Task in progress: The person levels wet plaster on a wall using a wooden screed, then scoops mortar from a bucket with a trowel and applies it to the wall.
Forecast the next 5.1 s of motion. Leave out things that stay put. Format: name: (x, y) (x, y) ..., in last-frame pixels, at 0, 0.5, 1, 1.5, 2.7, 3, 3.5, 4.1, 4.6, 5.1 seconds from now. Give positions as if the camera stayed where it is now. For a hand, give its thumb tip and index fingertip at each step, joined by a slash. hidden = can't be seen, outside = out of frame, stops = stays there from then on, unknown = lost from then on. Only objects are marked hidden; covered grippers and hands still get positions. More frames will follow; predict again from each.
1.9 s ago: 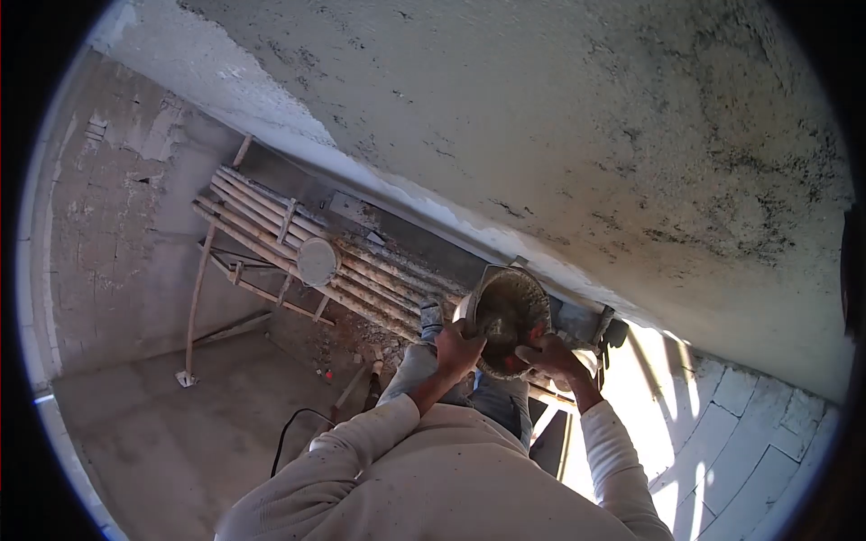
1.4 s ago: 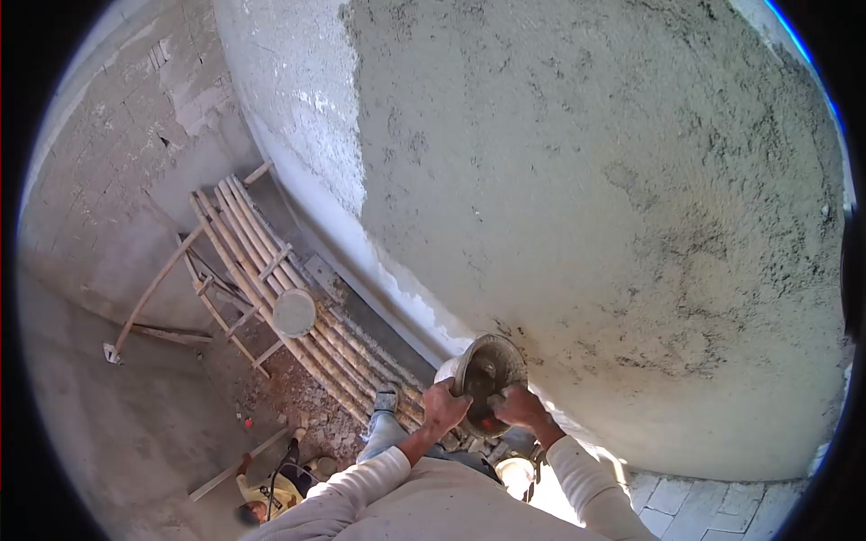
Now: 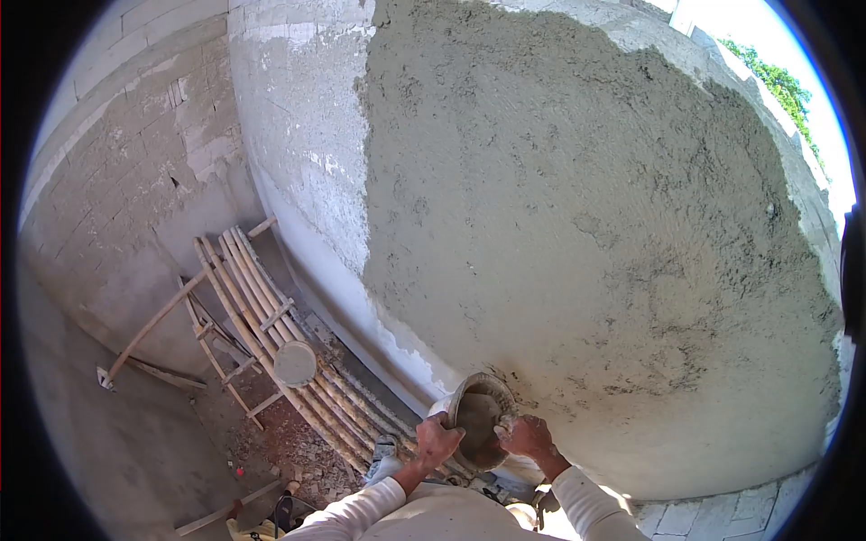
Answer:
mortar-stained plastic bucket: (478, 421) (496, 422) (503, 424) (507, 432) (478, 420) (461, 411) (445, 408) (432, 417) (456, 432) (515, 453)
pointed trowel with wooden handle: (498, 427) (499, 432) (496, 430) (508, 418) (479, 438) (466, 429) (440, 428) (429, 435) (461, 447) (500, 475)
left hand: (460, 430)/(452, 425) (468, 428)/(462, 424) (476, 432)/(470, 426) (480, 435)/(473, 430) (459, 427)/(451, 420) (445, 419)/(437, 415) (416, 418)/(412, 417) (403, 424)/(402, 417) (427, 440)/(422, 439) (493, 469)/(486, 465)
right hand: (496, 434)/(506, 426) (502, 451)/(513, 452) (492, 449)/(499, 447) (510, 442)/(518, 438) (480, 449)/(492, 447) (475, 439)/(485, 433) (450, 434)/(459, 444) (429, 449)/(436, 455) (468, 461)/(474, 457) (510, 485)/(515, 479)

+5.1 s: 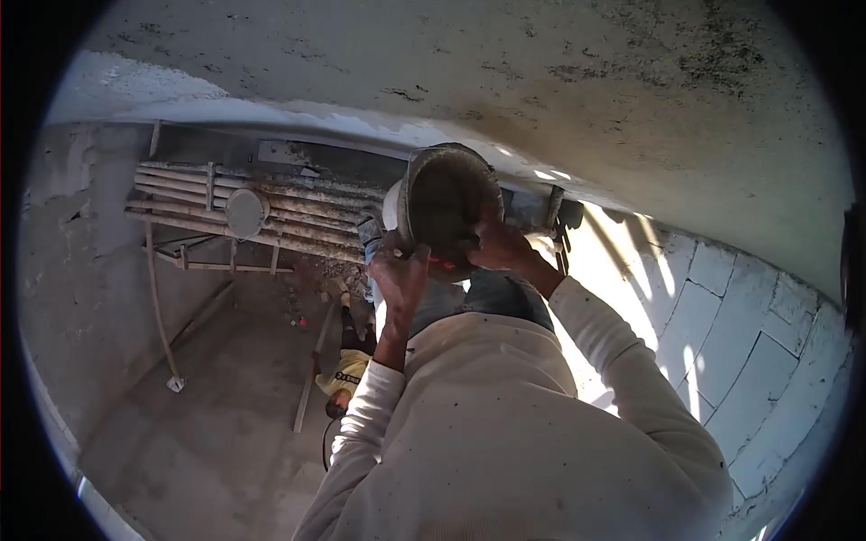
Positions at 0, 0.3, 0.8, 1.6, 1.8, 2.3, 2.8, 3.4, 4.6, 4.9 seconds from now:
mortar-stained plastic bucket: (447, 210) (447, 216) (409, 220) (353, 311) (368, 286) (405, 228) (369, 270) (421, 244) (397, 262) (402, 239)
pointed trowel with wooden handle: (453, 237) (457, 237) (441, 205) (433, 139) (467, 166) (441, 224) (429, 197) (458, 240) (427, 222) (430, 235)
left hand: (420, 246)/(411, 242) (430, 261)/(424, 254) (403, 262)/(399, 258) (356, 341)/(353, 341) (369, 316)/(368, 321) (401, 262)/(389, 256) (366, 302)/(363, 302) (419, 275)/(409, 269) (390, 296)/(377, 293) (396, 278)/(390, 273)
right hand: (469, 249)/(478, 234) (482, 251)/(491, 237) (462, 226)/(478, 209) (451, 147)/(456, 153) (492, 181)/(497, 179) (457, 235)/(460, 224) (456, 193)/(457, 197) (464, 246)/(465, 235) (457, 241)/(456, 226) (451, 244)/(457, 238)

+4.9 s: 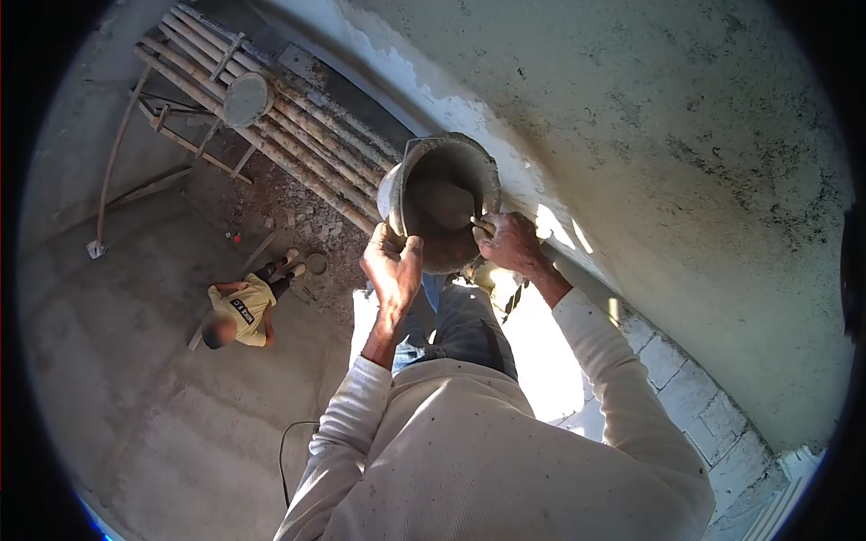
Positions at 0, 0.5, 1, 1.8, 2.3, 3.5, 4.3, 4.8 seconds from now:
mortar-stained plastic bucket: (442, 202) (368, 231) (449, 220) (444, 224) (541, 229) (527, 240) (467, 245) (572, 249)
pointed trowel with wooden handle: (460, 212) (509, 126) (495, 224) (673, 162) (524, 238) (505, 256) (530, 234) (556, 251)
left hand: (413, 238)/(410, 230) (345, 268)/(337, 254) (434, 258)/(418, 233) (407, 256)/(403, 246) (514, 255)/(502, 239) (497, 267)/(484, 248) (438, 274)/(424, 262) (536, 276)/(532, 250)
right hand: (479, 232)/(485, 229) (532, 151)/(531, 155) (489, 246)/(497, 238) (692, 201)/(675, 196) (534, 254)/(543, 248) (516, 272)/(522, 261) (557, 252)/(563, 244) (562, 268)/(568, 260)

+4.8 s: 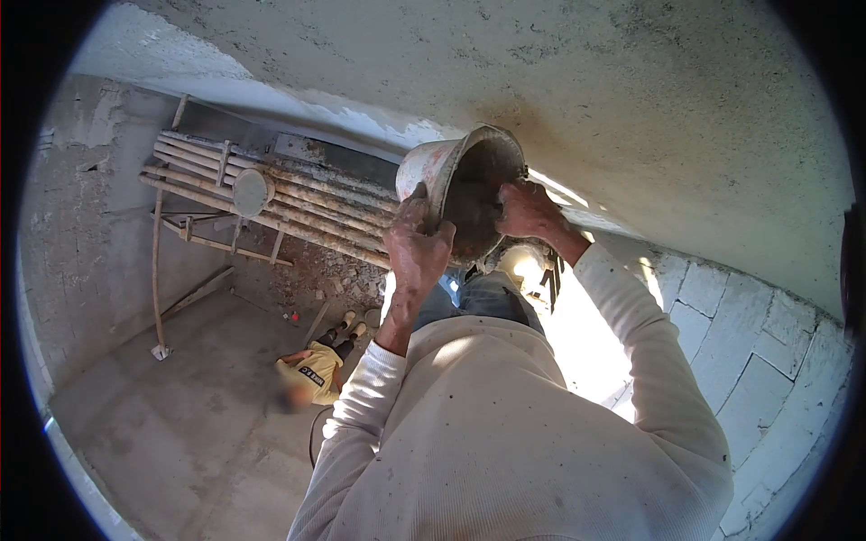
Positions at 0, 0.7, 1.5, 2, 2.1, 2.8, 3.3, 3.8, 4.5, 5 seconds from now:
mortar-stained plastic bucket: (464, 191) (402, 220) (470, 173) (457, 173) (457, 173) (360, 234) (444, 183) (474, 172) (467, 177) (432, 193)
pointed trowel with wooden handle: (486, 206) (520, 105) (471, 191) (476, 189) (464, 198) (476, 77) (457, 180) (490, 161) (489, 189) (462, 212)
left hand: (439, 225)/(428, 207) (377, 258)/(373, 257) (417, 202)/(417, 188) (426, 219)/(423, 185) (424, 222)/(420, 191) (343, 281)/(337, 278) (401, 221)/(398, 220) (420, 208)/(421, 195) (427, 224)/(426, 208) (399, 244)/(397, 232)
right hand: (497, 217)/(505, 209) (555, 117)/(556, 130) (481, 225)/(482, 206) (490, 210)/(502, 199) (480, 211)/(492, 206) (514, 97)/(520, 108) (467, 206)/(468, 187) (492, 201)/(490, 189) (498, 203)/(509, 191) (507, 239)/(515, 222)

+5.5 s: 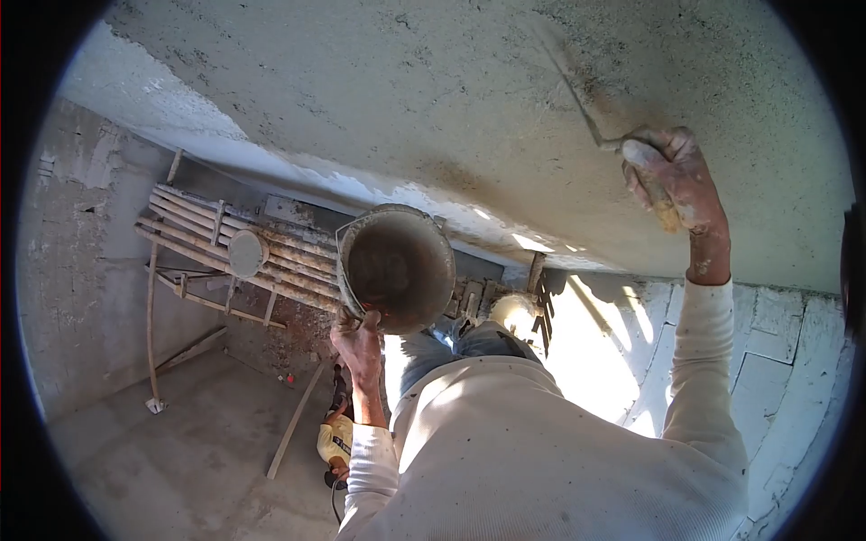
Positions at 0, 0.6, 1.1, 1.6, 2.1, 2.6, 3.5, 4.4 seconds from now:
mortar-stained plastic bucket: (395, 269) (471, 245) (484, 259) (497, 247) (483, 239) (390, 251) (474, 231) (464, 223)
pointed trowel with wooden handle: (593, 127) (492, 232) (485, 275) (503, 217) (479, 264) (525, 278) (470, 245) (478, 237)
left hand: (374, 315)/(372, 307) (443, 277)/(434, 272) (449, 288)/(448, 264) (453, 285)/(449, 253) (446, 281)/(441, 267) (371, 302)/(364, 293) (427, 268)/(425, 263) (428, 272)/(426, 241)
right hand: (628, 152)/(614, 153) (486, 272)/(488, 255) (474, 313)/(470, 300) (500, 265)/(501, 255) (506, 285)/(507, 270) (606, 294)/(596, 280) (484, 281)/(481, 263) (492, 248)/(496, 238)

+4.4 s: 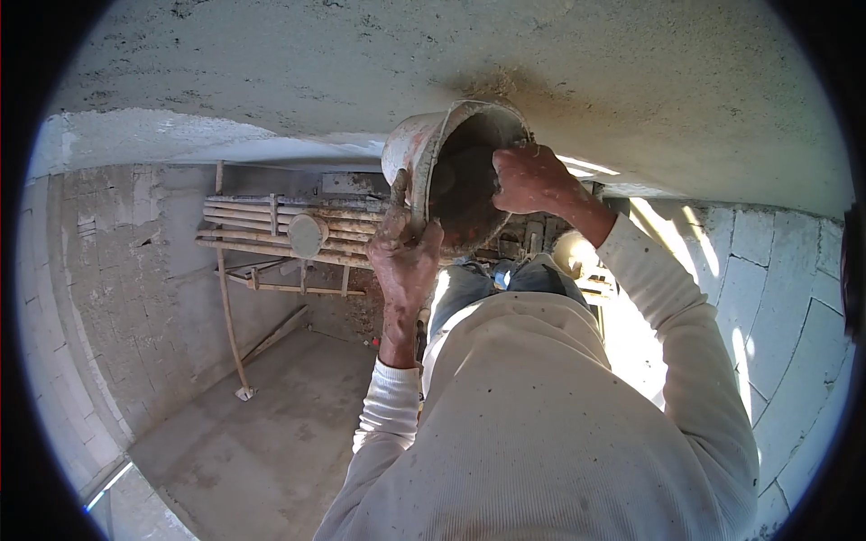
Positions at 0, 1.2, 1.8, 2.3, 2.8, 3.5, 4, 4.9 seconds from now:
mortar-stained plastic bucket: (459, 173) (388, 355) (429, 369) (392, 339) (388, 330) (361, 325) (367, 307) (367, 307)
pointed trowel with wooden handle: (487, 183) (347, 31) (556, 236) (446, 219) (443, 215) (449, 208) (464, 211) (469, 306)
left hand: (431, 230)/(424, 200) (394, 375)/(393, 378) (432, 385)/(437, 389) (396, 353)/(401, 356) (389, 343)/(395, 345) (367, 340)/(370, 340) (345, 260)/(349, 261) (426, 244)/(429, 247)
right hand: (503, 192)/(507, 180) (380, 57)/(372, 72) (565, 234)/(575, 235) (455, 216)/(458, 219) (444, 212)/(450, 211) (450, 207)/(456, 206) (469, 215)/(472, 214) (471, 302)/(478, 301)

